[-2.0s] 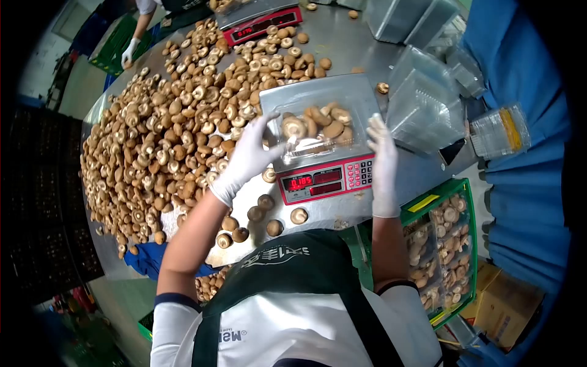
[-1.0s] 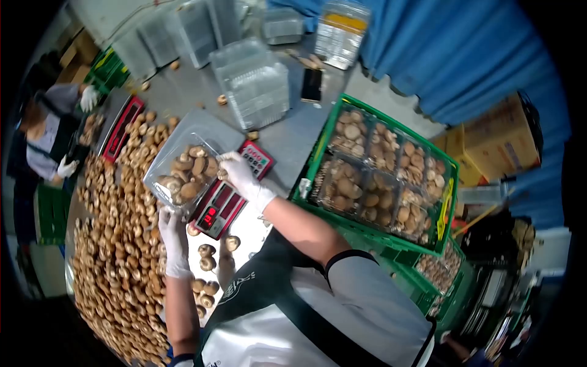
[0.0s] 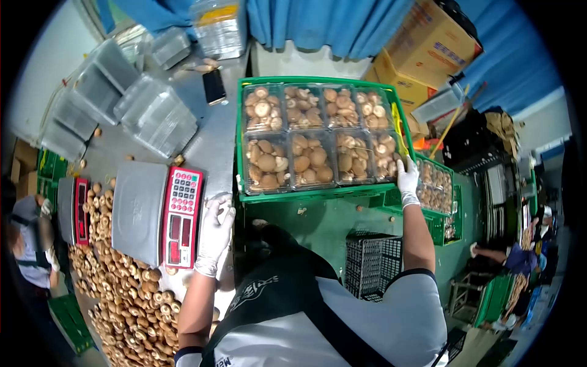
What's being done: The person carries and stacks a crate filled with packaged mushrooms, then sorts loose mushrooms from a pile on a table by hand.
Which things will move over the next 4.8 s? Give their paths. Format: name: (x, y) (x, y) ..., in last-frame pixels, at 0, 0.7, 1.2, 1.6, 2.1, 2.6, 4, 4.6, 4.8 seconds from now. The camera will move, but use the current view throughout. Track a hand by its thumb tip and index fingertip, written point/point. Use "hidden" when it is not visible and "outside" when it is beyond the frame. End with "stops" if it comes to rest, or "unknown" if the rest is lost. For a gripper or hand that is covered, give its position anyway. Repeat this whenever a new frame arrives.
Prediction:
clear plastic box of mushrooms: (385, 156) (383, 158) (374, 160) (426, 167) (481, 195) (470, 202) (460, 197) (470, 199) (469, 201)
green crate of packaged mushrooms: (319, 138) (312, 140) (297, 146) (344, 143) (436, 174) (439, 184) (439, 174) (439, 190) (433, 193)
left hand: (231, 211)/(229, 198) (237, 137)/(238, 140) (225, 141)/(230, 146) (318, 102)/(320, 113) (431, 152)/(427, 156) (429, 169)/(418, 172) (425, 191)/(418, 180) stops
right hand: (398, 161)/(407, 156) (410, 134)/(406, 132) (400, 133)/(399, 139) (438, 149)/(434, 153) (491, 180)/(487, 184) (471, 195)/(471, 198) (458, 206)/(453, 209) (454, 214)/(455, 217) (458, 213)/(454, 217)

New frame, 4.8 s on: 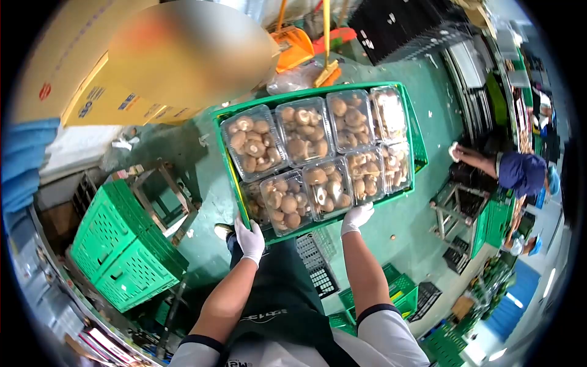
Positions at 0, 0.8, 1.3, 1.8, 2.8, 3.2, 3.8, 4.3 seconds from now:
clear plastic box of mushrooms: (395, 167) (398, 166) (396, 165) (397, 165) (396, 166) (371, 267) (345, 323) (331, 314)
green crate of packaged mushrooms: (319, 161) (325, 157) (324, 156) (321, 155) (322, 155) (327, 223) (333, 279) (319, 278)
left hand: (252, 221)/(240, 211) (253, 221)/(239, 211) (255, 221)/(237, 213) (253, 222)/(239, 211) (235, 180)/(234, 182) (251, 199)/(244, 196) (357, 251)/(350, 244) (346, 252)/(342, 250)
right hand: (368, 200)/(367, 202) (374, 201)/(370, 203) (372, 201)/(370, 207) (370, 201)/(369, 207) (406, 137)/(407, 137) (395, 249)/(386, 248) (327, 335)/(317, 327) (309, 327)/(298, 323)

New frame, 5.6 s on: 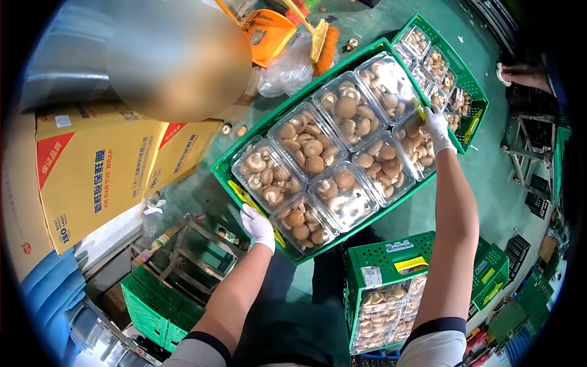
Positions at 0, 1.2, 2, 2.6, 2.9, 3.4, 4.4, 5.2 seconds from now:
clear plastic box of mushrooms: hidden hidden hidden hidden (423, 324) (431, 329) (465, 135) (463, 137)
green crate of packaged mushrooms: (390, 298) (390, 298) (390, 298) (390, 298) (395, 296) (395, 299) (339, 162) (362, 156)
green crate of packaged mushrooms: (330, 151) (288, 181) (344, 153) (318, 129) stops
left hand: (244, 204)/(250, 206) (176, 235)/(195, 227) (234, 204)/(254, 215) (317, 230)/(313, 220) (417, 284)/(418, 273) (415, 282)/(405, 280) (211, 259)/(234, 274) (220, 258)/(220, 257)
right hand: (424, 105)/(430, 103) (394, 114)/(391, 110) (416, 100)/(420, 97) (481, 257)/(487, 250) (396, 346)/(388, 352) (401, 346)/(390, 339) (475, 91)/(473, 96) (491, 117)/(486, 97)

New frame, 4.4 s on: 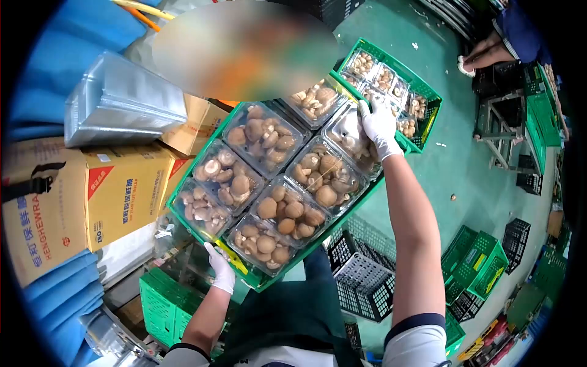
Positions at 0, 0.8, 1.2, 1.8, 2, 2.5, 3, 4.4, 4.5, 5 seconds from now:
clear plastic box of mushrooms: (358, 138) (361, 139) (369, 145) (369, 145) (369, 145) (369, 145) hidden hidden hidden hidden
green crate of packaged mushrooms: (275, 174) (298, 168) (291, 168) stops
empty green crate: (170, 307) (170, 307) (170, 307) (170, 307) (170, 307) (170, 307) (170, 307) (168, 345) (166, 344) (168, 337)
left hand: (205, 242)/(219, 252) (212, 246)/(213, 249) (218, 251)/(218, 254) (211, 246)/(214, 249) (209, 249)/(215, 253) (223, 245)/(235, 251) (220, 255)/(224, 253) (201, 356)/(202, 351) (195, 359)/(198, 356) (181, 331)/(180, 331)
right hand: (362, 103)/(369, 105) (384, 116)/(381, 102) (361, 100)/(356, 100) (349, 107)/(345, 118) (362, 94)/(354, 98) (353, 106)/(355, 79) (212, 189)/(203, 172) (149, 332)/(147, 330) (160, 332)/(156, 330) (186, 329)/(183, 325)

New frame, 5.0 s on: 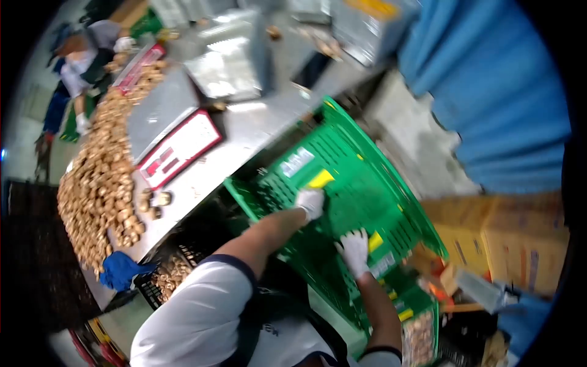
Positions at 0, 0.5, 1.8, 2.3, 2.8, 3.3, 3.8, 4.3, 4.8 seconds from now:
empty green crate: (339, 216) (322, 208) (164, 156) stops
empty clear plastic box: hidden hidden (200, 25) (153, 119) (151, 120) (137, 128) stops
left hand: (319, 209)/(316, 200) (273, 151)/(262, 139) (134, 235)/(137, 231) (127, 235)/(128, 233) (126, 227)/(125, 223) (113, 223)/(109, 218) (105, 232)/(108, 226) (106, 221)/(111, 213) (111, 228)/(115, 222)
right hand: (337, 246)/(344, 242) (404, 258)/(403, 257) (197, 17)/(206, 17) (153, 126)/(150, 127) (152, 137)/(148, 136) (115, 184)/(108, 178) (112, 208)/(106, 204) (108, 207)/(109, 202) (109, 208)/(111, 207)

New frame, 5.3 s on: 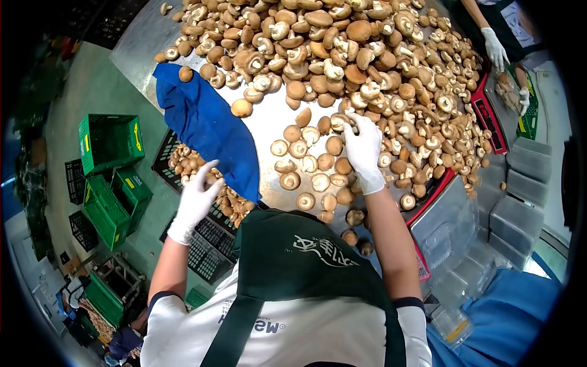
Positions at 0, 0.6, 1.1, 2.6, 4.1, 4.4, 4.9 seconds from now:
handful of shiitake mushrooms: hidden (318, 177) (311, 183) (309, 187) (310, 189) (310, 190) (329, 191)
brown shiitake mushroom: hidden hidden hidden hidden (373, 123) (372, 122) (360, 164)
left hand: (223, 183)/(220, 166) (320, 155)/(333, 161) (313, 164)/(324, 166) (314, 164)/(325, 170) (319, 171)/(328, 178) (317, 173)/(326, 175) (340, 168)/(350, 167)
right hand: (346, 126)/(350, 115) (392, 111)/(394, 95) (380, 157)/(374, 145) (328, 177)/(332, 158) (380, 162)/(380, 153) (373, 127)/(380, 125) (356, 182)/(359, 173)

